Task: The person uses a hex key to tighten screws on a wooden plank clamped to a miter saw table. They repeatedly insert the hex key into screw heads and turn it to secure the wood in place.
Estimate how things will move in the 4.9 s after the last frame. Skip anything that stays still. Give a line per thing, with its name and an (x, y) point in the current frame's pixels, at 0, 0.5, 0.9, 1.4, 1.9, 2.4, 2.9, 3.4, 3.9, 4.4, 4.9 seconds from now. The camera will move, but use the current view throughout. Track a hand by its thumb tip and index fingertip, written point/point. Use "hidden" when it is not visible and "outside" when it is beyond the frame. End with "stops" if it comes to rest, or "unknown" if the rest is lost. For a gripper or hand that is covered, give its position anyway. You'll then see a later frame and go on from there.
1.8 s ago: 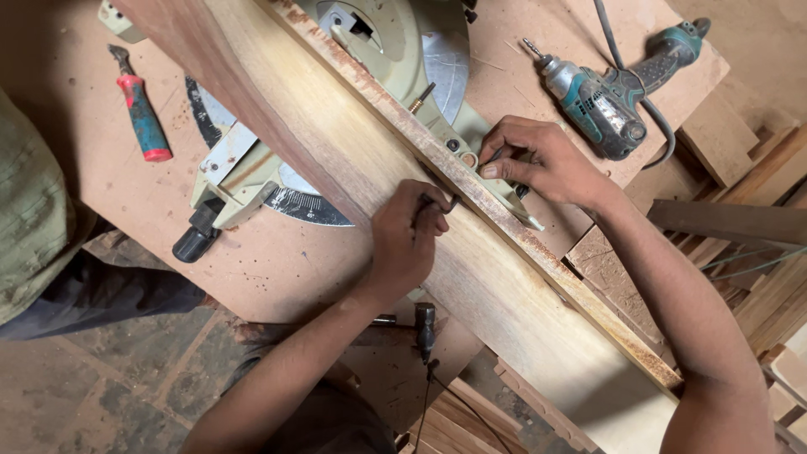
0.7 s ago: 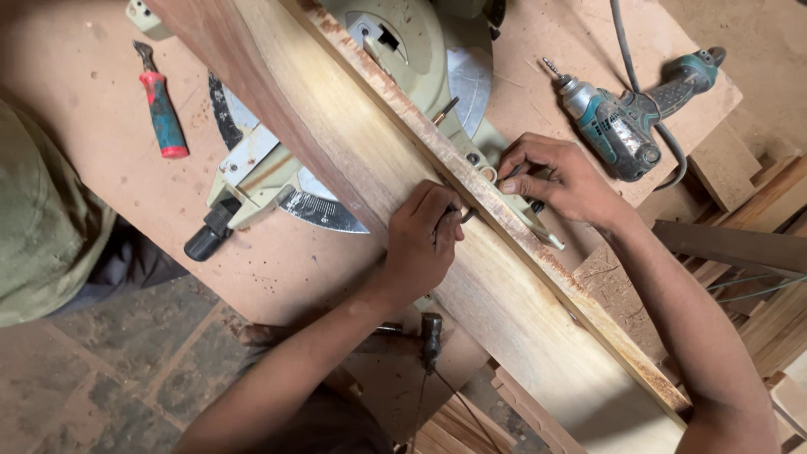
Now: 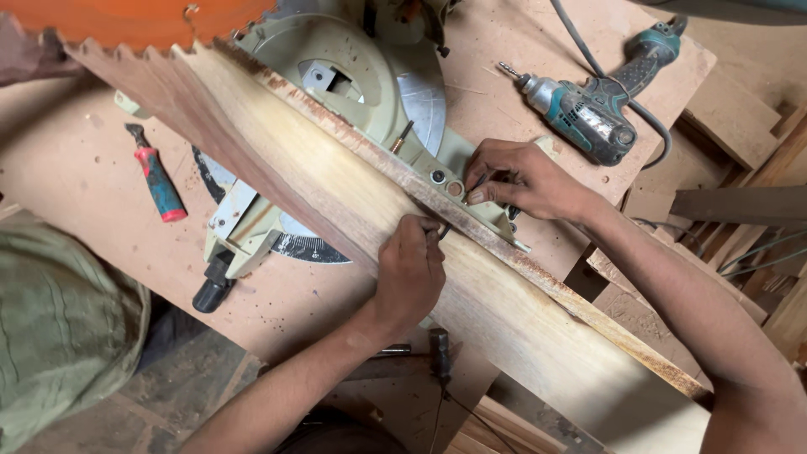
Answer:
black L-shaped hex key: (441, 231) (440, 234) (440, 238) (439, 243) (439, 250) (420, 249) (418, 250) (419, 250) (437, 240) (456, 210) (439, 202)
left hand: (433, 233)/(431, 230) (437, 242)/(434, 238) (461, 256)/(460, 254) (483, 299)/(454, 273) (448, 340)/(471, 284) (428, 381)/(442, 340) (434, 363)/(430, 336) (469, 349)/(453, 332) (483, 347)/(481, 318) (481, 250)/(489, 238) (439, 210)/(440, 210)
right hand: (476, 199)/(470, 186) (478, 202)/(471, 191) (479, 204)/(476, 191) (463, 199)/(457, 188) (448, 201)/(443, 190) (449, 208)/(444, 193) (452, 206)/(446, 194) (460, 201)/(452, 193) (467, 195)/(460, 184) (483, 175)/(475, 160) (474, 133)/(475, 110)

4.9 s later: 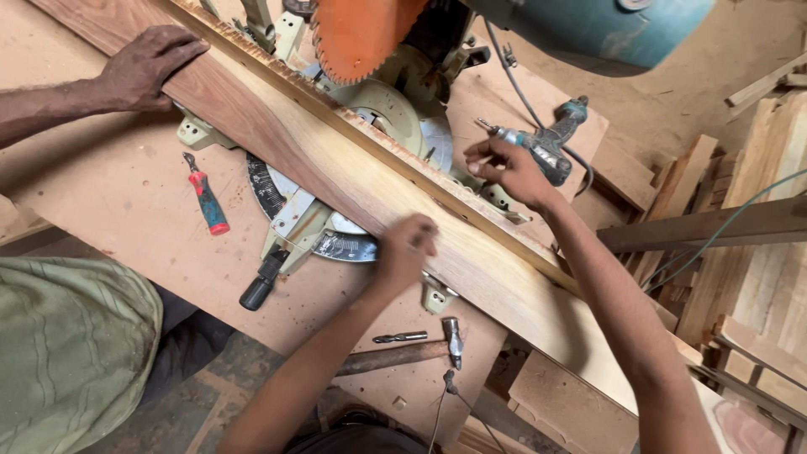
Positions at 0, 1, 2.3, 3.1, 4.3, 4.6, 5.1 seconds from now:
black L-shaped hex key: (435, 221) (407, 209) (406, 211) (412, 209) (404, 212) (399, 209) (398, 209)
left hand: (440, 223)/(441, 223) (392, 197)/(397, 196) (388, 196)/(394, 192) (436, 225)/(436, 223) (391, 208)/(392, 207) (387, 199)/(387, 199) (386, 194)/(385, 195)
right hand: (463, 164)/(461, 150) (432, 187)/(426, 177) (430, 187)/(426, 177) stops

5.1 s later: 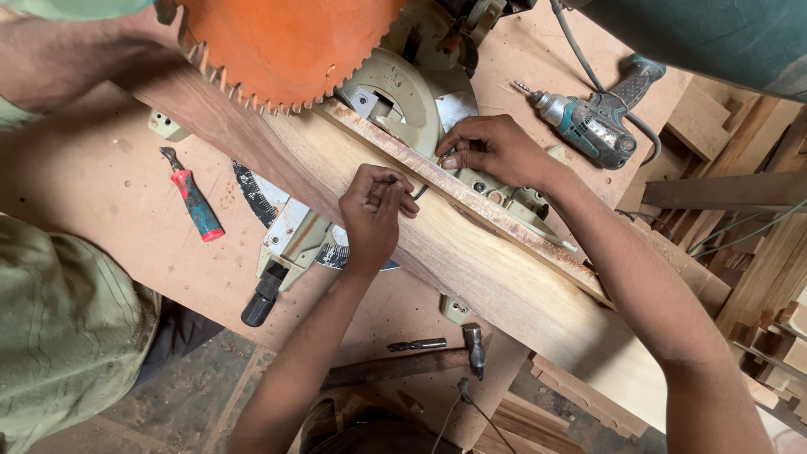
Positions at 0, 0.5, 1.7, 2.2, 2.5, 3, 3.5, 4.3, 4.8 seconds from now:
black L-shaped hex key: (415, 195) (419, 193) (421, 194) (431, 195) (426, 197) (418, 195) (415, 194) (420, 193) (418, 184)
left hand: (401, 179)/(400, 180) (401, 170)/(398, 170) (401, 175)/(397, 171) (462, 214)/(457, 221) (462, 227)/(457, 225) (400, 184)/(400, 184) (395, 176)/(394, 178) (401, 176)/(402, 172) (401, 163)/(396, 159)
right hand: (446, 169)/(441, 153) (448, 167)/(443, 151) (448, 166)/(444, 152) (450, 163)/(446, 151) (448, 163)/(444, 149) (446, 167)/(442, 153) (445, 169)/(443, 153) (459, 159)/(455, 139) (414, 230)/(425, 212)

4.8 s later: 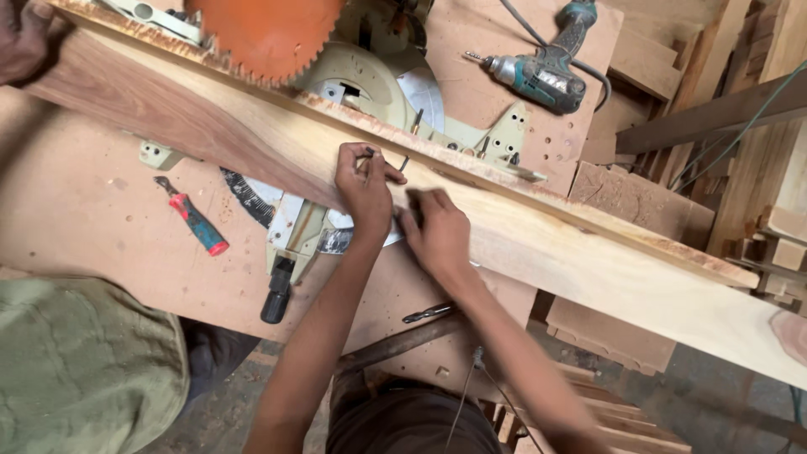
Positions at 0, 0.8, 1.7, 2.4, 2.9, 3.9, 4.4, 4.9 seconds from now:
black L-shaped hex key: (400, 168) (388, 176) (410, 176) (414, 178) (407, 176) (413, 174) stops
left hand: (379, 151)/(374, 149) (373, 174)/(368, 175) (387, 172)/(386, 173) (395, 171)/(389, 175) (390, 175)/(382, 175) (394, 177)/(385, 176) (394, 173)/(382, 176) (402, 170)/(391, 173)
right hand: (406, 211)/(412, 192) (406, 162)/(396, 182) (429, 169)/(431, 176) (434, 171)/(434, 178) (426, 168)/(427, 176) stops

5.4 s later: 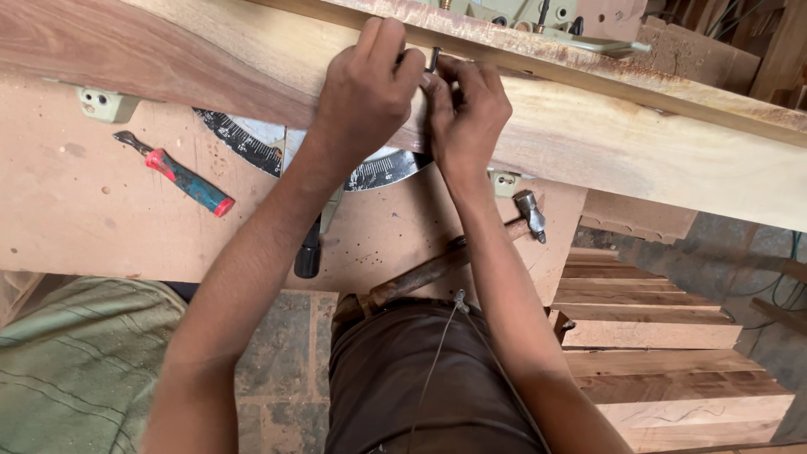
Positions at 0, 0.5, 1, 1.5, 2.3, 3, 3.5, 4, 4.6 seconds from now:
black L-shaped hex key: (431, 66) (429, 74) (402, 104) (402, 114) (446, 125) (402, 112) (399, 113) (394, 101) (402, 98)
left hand: (414, 65)/(405, 67) (416, 72)/(411, 71) (393, 106)/(393, 103) (393, 111)/(398, 115) (442, 128)/(431, 126) (433, 141)/(435, 123) (374, 106)/(374, 105) (367, 92)/(366, 96) (379, 90)/(378, 99)
right hand: (435, 76)/(443, 60) (450, 77)/(452, 54) (439, 45)/(419, 40) (423, 58)/(408, 53) (410, 59)/(403, 48) (413, 54)/(400, 39) (531, 59)/(528, 50) (415, 87)/(405, 107) (427, 87)/(421, 95)

